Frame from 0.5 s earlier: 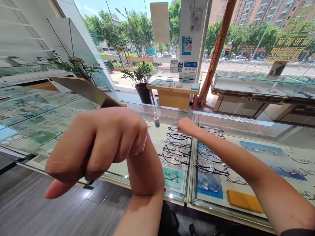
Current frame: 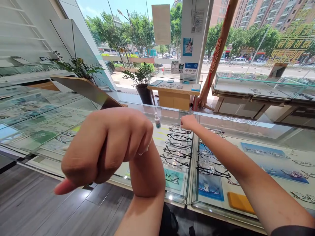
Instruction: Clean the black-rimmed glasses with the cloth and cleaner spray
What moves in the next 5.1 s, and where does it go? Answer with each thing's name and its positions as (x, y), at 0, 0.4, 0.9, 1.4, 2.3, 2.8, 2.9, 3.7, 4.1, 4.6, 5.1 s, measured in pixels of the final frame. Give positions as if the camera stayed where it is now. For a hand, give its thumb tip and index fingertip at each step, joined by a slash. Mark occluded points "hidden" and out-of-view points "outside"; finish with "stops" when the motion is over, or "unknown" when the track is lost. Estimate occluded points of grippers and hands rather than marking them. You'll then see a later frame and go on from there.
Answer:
black-rimmed glasses: hidden (192, 112) (226, 117) (250, 121) (258, 121) (251, 111) (252, 110) (256, 112) (262, 114) (276, 107) (279, 106)
beige cleaning cloth: (130, 140) (119, 133) (218, 128) (234, 128) (224, 123) (223, 119) (224, 118) (227, 118) (214, 105) (220, 102) (240, 128)
right hand: (180, 126)/(183, 125) (195, 115)/(195, 116) (234, 119)/(230, 119) (258, 118)/(249, 117) (267, 121)/(254, 122) (264, 117)/(251, 115) (263, 117)/(251, 114) (261, 111)/(256, 116) (268, 113)/(269, 117) (281, 105)/(277, 109) (286, 105)/(281, 111)

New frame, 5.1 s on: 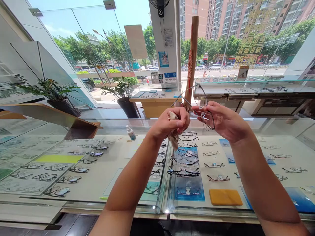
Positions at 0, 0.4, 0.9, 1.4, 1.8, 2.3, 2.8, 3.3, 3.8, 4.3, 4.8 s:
black-rimmed glasses: (204, 108) (204, 108) (199, 110) (203, 104) (211, 98) (206, 103) (199, 108) (201, 107) (204, 107) (211, 102) (202, 114)
beige cleaning cloth: (173, 132) (174, 135) (177, 126) (175, 126) (172, 130) (141, 128) (128, 145) (121, 152) (127, 150) (162, 125) (169, 139)
small cleaner spray bottle: (130, 132) (130, 132) (130, 132) (130, 132) (130, 132) (130, 132) (130, 132) (130, 132) (130, 135) (160, 107) (170, 111)
left hand: (188, 124)/(179, 124) (186, 119)/(180, 121) (192, 112)/(187, 113) (186, 105)/(184, 107) (178, 106)/(177, 105) (135, 96)/(129, 116) unknown
right hand: (206, 106)/(208, 111) (206, 107)/(209, 112) (202, 108)/(205, 112) (206, 106)/(208, 108) (215, 99)/(216, 101) (207, 104)/(209, 105) (201, 109)/(202, 109) (202, 108)/(204, 108) (205, 106)/(207, 107) (214, 98)/(210, 104) (201, 107)/(201, 111)

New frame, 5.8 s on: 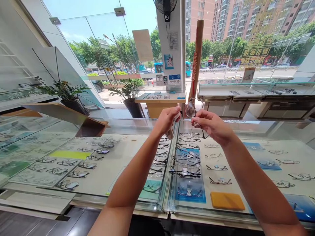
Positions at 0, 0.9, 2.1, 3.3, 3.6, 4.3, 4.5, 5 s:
black-rimmed glasses: (194, 117) (199, 111) (202, 115) (206, 110) (203, 110) (203, 108) (202, 108) (199, 108)
beige cleaning cloth: (169, 133) (154, 126) hidden (192, 138) (194, 130) (199, 127) (199, 126) (194, 122)
small cleaner spray bottle: (178, 111) (156, 102) (144, 129) stops
left hand: (181, 106)/(178, 120) (162, 104)/(159, 104) (149, 118)/(138, 120) (199, 128)/(193, 128) (194, 117)/(191, 120) (200, 117)/(198, 121) (199, 115)/(198, 125) (197, 121)/(196, 119)
right hand: (193, 119)/(196, 122) (201, 107)/(200, 110) (202, 107)/(202, 111) (206, 103)/(206, 108) (203, 105)/(204, 109) (203, 107)/(203, 110) (202, 107)/(203, 110) (198, 110)/(200, 113)

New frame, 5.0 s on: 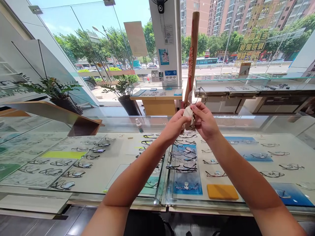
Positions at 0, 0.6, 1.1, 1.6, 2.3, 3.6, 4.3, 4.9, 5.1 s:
black-rimmed glasses: (194, 104) (193, 104) (193, 104) (191, 104) (190, 103) (187, 115) (188, 115) (186, 115) (184, 119)
beige cleaning cloth: (188, 117) (190, 118) (191, 119) (186, 120) (185, 118) (179, 113) (180, 113) (178, 113) (174, 113)
left hand: (192, 116)/(191, 115) (197, 117)/(195, 115) (193, 113)/(194, 118) (189, 110)/(191, 111) (188, 110)/(190, 111) (186, 111)/(181, 111) (187, 111)/(183, 108) (185, 110)/(182, 107) (175, 99)/(179, 109)
right hand: (192, 106)/(195, 108) (194, 104)/(193, 107) (193, 104)/(194, 108) (190, 107)/(191, 110) (189, 106)/(189, 109) (185, 117)/(185, 122) (185, 115)/(185, 120) (184, 117)/(185, 123) (181, 118)/(182, 124)

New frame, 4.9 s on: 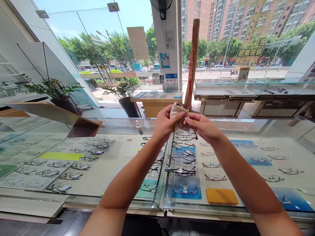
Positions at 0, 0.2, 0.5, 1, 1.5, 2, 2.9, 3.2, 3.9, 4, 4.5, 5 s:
black-rimmed glasses: (186, 118) (184, 122) (195, 112) (201, 112) (203, 118) (204, 125) (206, 125) (204, 123) (201, 115) (199, 111) (188, 99) (189, 100)
beige cleaning cloth: (179, 115) (174, 116) (174, 110) (172, 115) (166, 112) (166, 115) (172, 122) (172, 121) (165, 117) (162, 115) (154, 112) (159, 109)
left hand: (185, 113)/(182, 110) (176, 102)/(179, 112) (162, 95)/(171, 98) (164, 96)/(172, 102) (176, 113)/(176, 114) (179, 115)/(181, 104) (190, 135)/(190, 109) (193, 133)/(191, 106) (189, 126)/(181, 100) (186, 123)/(175, 97) (178, 112)/(162, 92) (177, 108)/(166, 93)
right hand: (184, 120)/(185, 125) (181, 121)/(182, 127) (197, 108)/(197, 114) (201, 105)/(199, 112) (203, 115)/(205, 122) (206, 123)/(207, 132) (206, 123)/(209, 132) (206, 120)/(209, 129) (225, 92)/(207, 112) (232, 90)/(209, 107) (203, 112)/(216, 90) (204, 110)/(217, 87)

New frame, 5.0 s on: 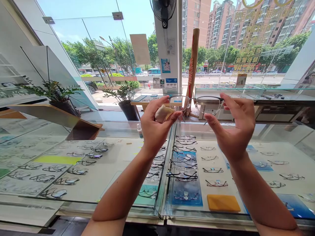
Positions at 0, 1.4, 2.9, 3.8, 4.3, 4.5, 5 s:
black-rimmed glasses: (193, 105) (193, 106) (187, 106) (189, 108) (189, 108) (194, 111) (207, 110)
beige cleaning cloth: (163, 113) (168, 114) (164, 118) (167, 118) (165, 117) (172, 124) (177, 130)
left hand: (182, 113)/(171, 98) (183, 113)/(174, 101) (181, 115)/(161, 98) (185, 115)/(166, 98) (184, 116)/(165, 100) (183, 112)/(174, 105) (191, 118)/(188, 113)
right hand: (208, 115)/(220, 93) (203, 115)/(217, 100) (204, 116)/(212, 102) (217, 108)/(218, 106) (217, 108)/(214, 106) (204, 115)/(203, 107) (204, 118)/(204, 117)

